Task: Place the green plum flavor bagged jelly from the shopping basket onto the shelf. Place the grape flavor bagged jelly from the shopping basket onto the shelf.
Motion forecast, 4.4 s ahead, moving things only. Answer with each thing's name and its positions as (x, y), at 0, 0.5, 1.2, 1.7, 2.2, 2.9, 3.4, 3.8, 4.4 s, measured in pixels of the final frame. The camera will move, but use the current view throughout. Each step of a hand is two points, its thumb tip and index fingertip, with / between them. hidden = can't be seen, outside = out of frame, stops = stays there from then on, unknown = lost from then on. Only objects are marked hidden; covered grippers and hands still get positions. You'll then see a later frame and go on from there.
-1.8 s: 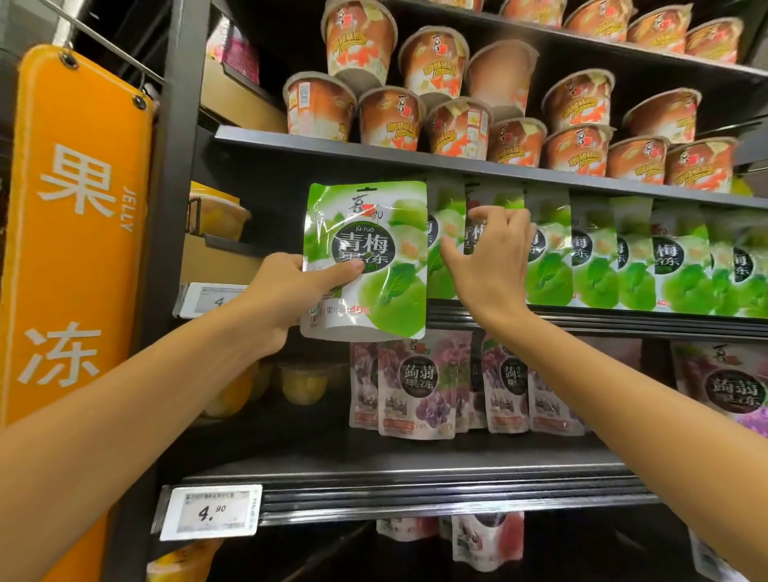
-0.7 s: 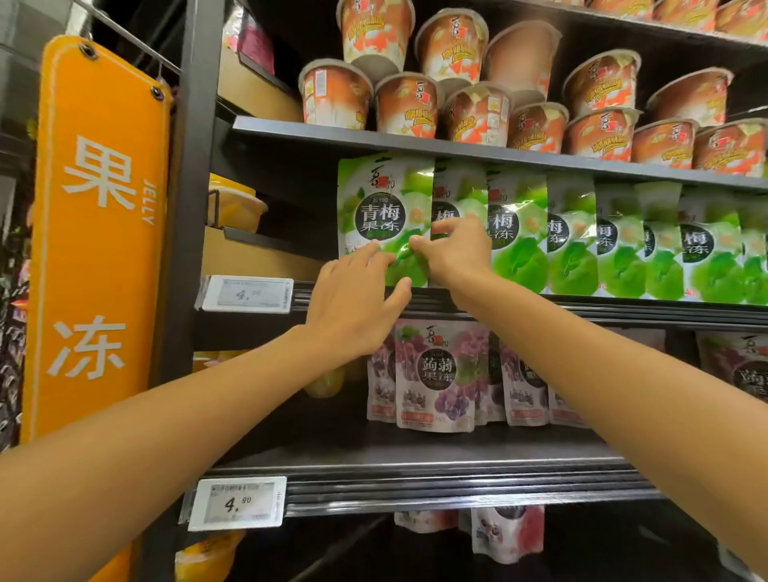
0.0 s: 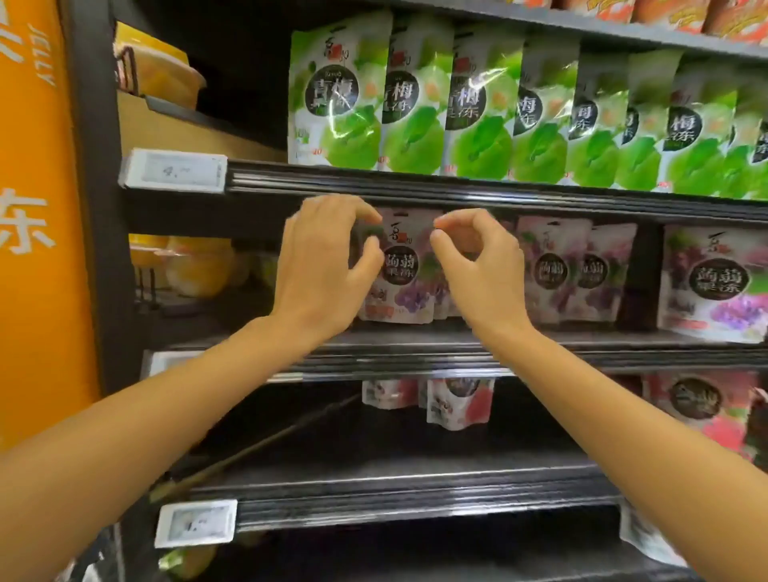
pink grape jelly pouch: hidden outside outside outside outside outside (631, 574) (703, 468) (720, 310)
pink grape jelly pouch: hidden outside outside outside outside outside (499, 558) (566, 459) (615, 365)
left hand: (372, 237)/(375, 217) outside outside outside outside outside outside (590, 485)/(554, 461) (639, 377)/(605, 369)
right hand: (437, 232)/(433, 228) outside outside outside outside outside outside/(633, 573) (722, 500)/(707, 473) (725, 320)/(723, 316)

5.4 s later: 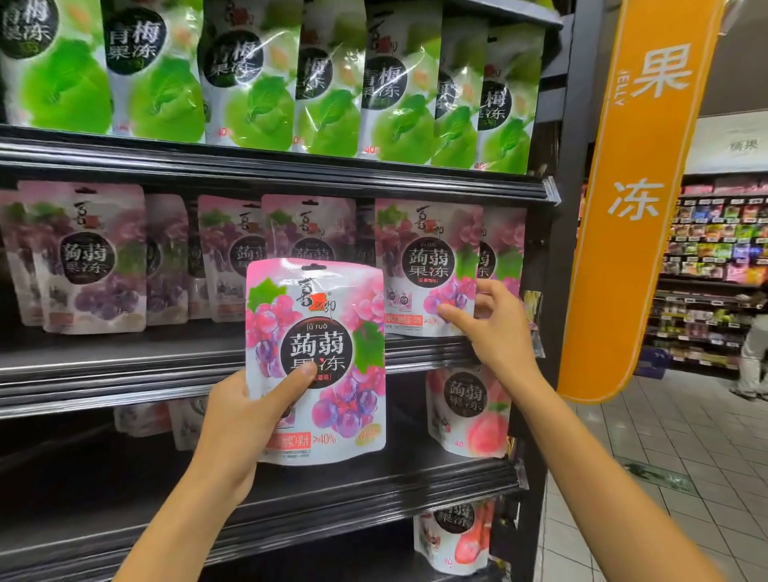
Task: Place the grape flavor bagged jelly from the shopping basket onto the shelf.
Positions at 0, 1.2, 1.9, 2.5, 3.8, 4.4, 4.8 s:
pink grape jelly pouch: (428, 266) (447, 253) (454, 265) (461, 266) hidden hidden hidden
pink grape jelly pouch: (316, 360) (363, 262) (382, 264) (387, 265) hidden hidden hidden
left hand: (310, 374)/(308, 361) (360, 318)/(356, 282) (386, 332)/(384, 294) (393, 334)/(391, 293) outside outside outside
right hand: (439, 307)/(466, 291) (382, 280)/(385, 277) (451, 294)/(465, 294) (481, 296)/(476, 301) outside outside outside

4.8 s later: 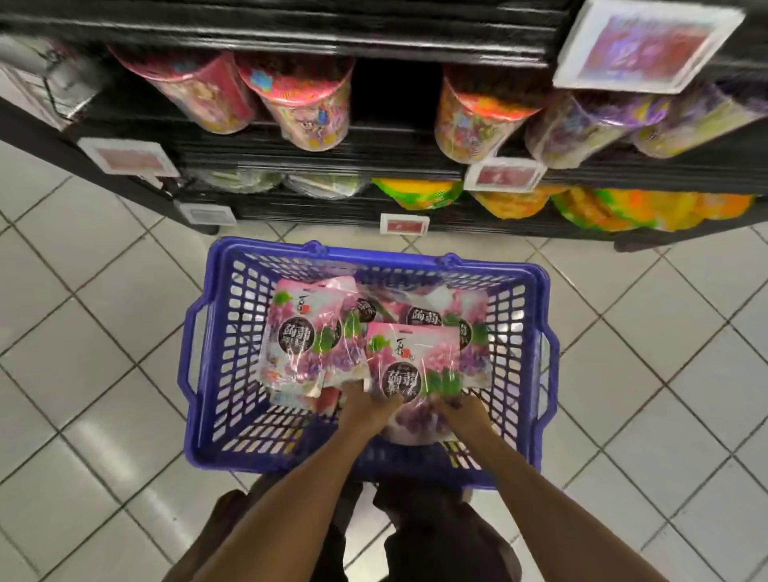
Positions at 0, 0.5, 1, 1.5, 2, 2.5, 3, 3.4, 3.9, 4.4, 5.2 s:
pink grape jelly pouch: (446, 382) (557, 399) hidden hidden hidden hidden hidden hidden hidden hidden hidden
left hand: (401, 397)/(364, 390) (404, 409)/(354, 372) unknown
right hand: (431, 397)/(435, 415) (503, 424)/(487, 406) unknown

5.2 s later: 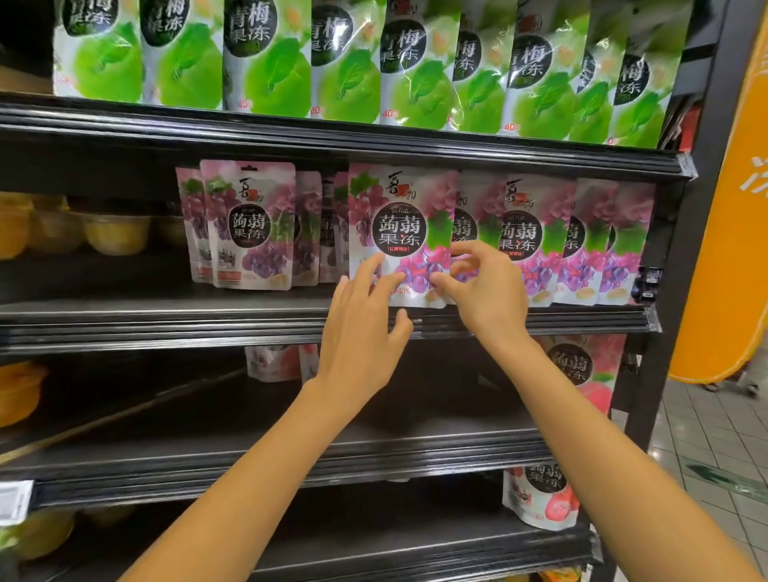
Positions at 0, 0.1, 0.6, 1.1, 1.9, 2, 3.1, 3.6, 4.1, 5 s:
pink grape jelly pouch: hidden hidden hidden hidden outside outside outside outside outside (351, 472)
pink grape jelly pouch: hidden hidden hidden hidden outside outside outside outside outside (152, 463)
left hand: (401, 311)/(402, 274) (398, 311)/(398, 275) (400, 314)/(401, 281) (301, 449)/(321, 448) outside outside outside outside outside (110, 530)/(123, 458)
right hand: (432, 267)/(446, 247) (428, 267)/(444, 247) (428, 281)/(447, 261) (380, 441)/(368, 434) outside outside outside outside outside (415, 482)/(403, 465)

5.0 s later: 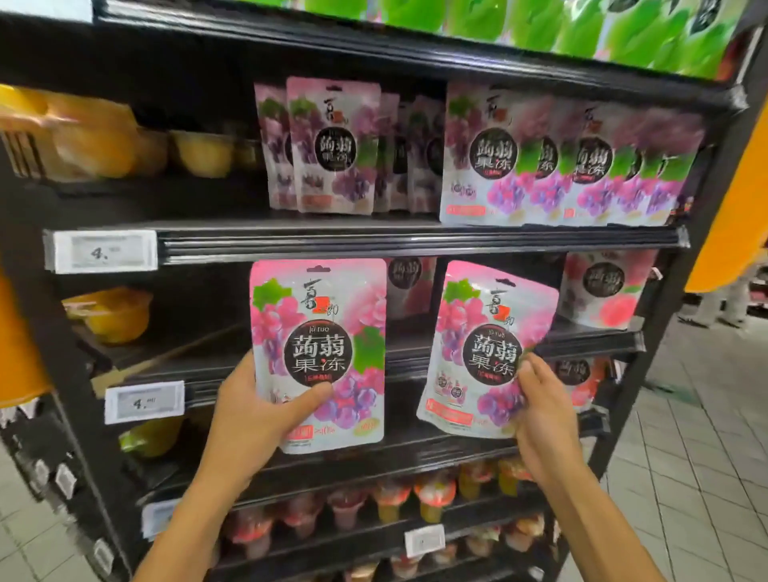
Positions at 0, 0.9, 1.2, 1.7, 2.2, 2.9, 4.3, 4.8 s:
pink grape jelly pouch: (486, 352) (442, 159) (430, 162) (435, 159) (454, 147) stops
pink grape jelly pouch: (318, 354) (357, 221) (344, 225) (354, 225) (389, 187) (391, 150) hidden hidden
left hand: (328, 392)/(302, 348) (364, 254)/(328, 223) (351, 255)/(311, 226) (361, 258)/(319, 227) (388, 208)/(341, 180) (393, 225)/(382, 187) outside unknown
right hand: (519, 363)/(501, 354) (475, 160)/(464, 167) (470, 161)/(457, 165) (447, 198)/(477, 170) (409, 181)/(406, 184) (411, 160)/(422, 143) outside outside

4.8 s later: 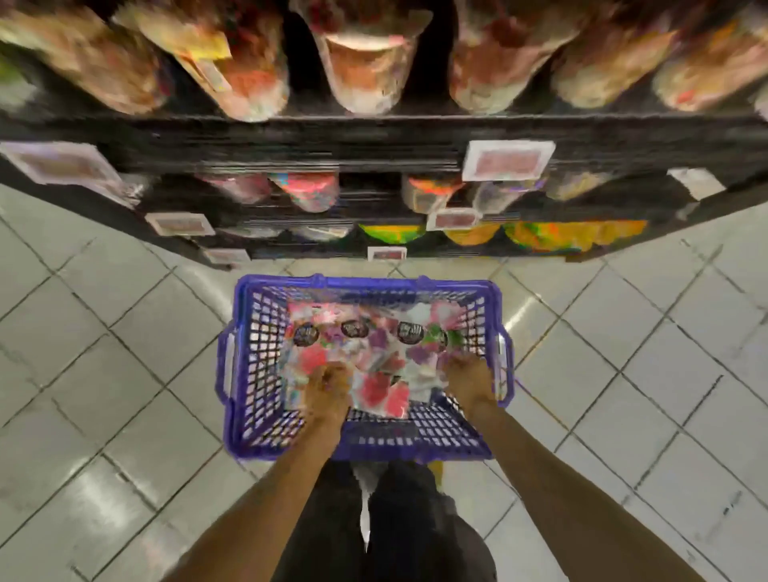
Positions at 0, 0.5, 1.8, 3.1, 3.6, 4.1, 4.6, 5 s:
right hand: (443, 364)/(440, 365) (400, 349)/(409, 354) unknown

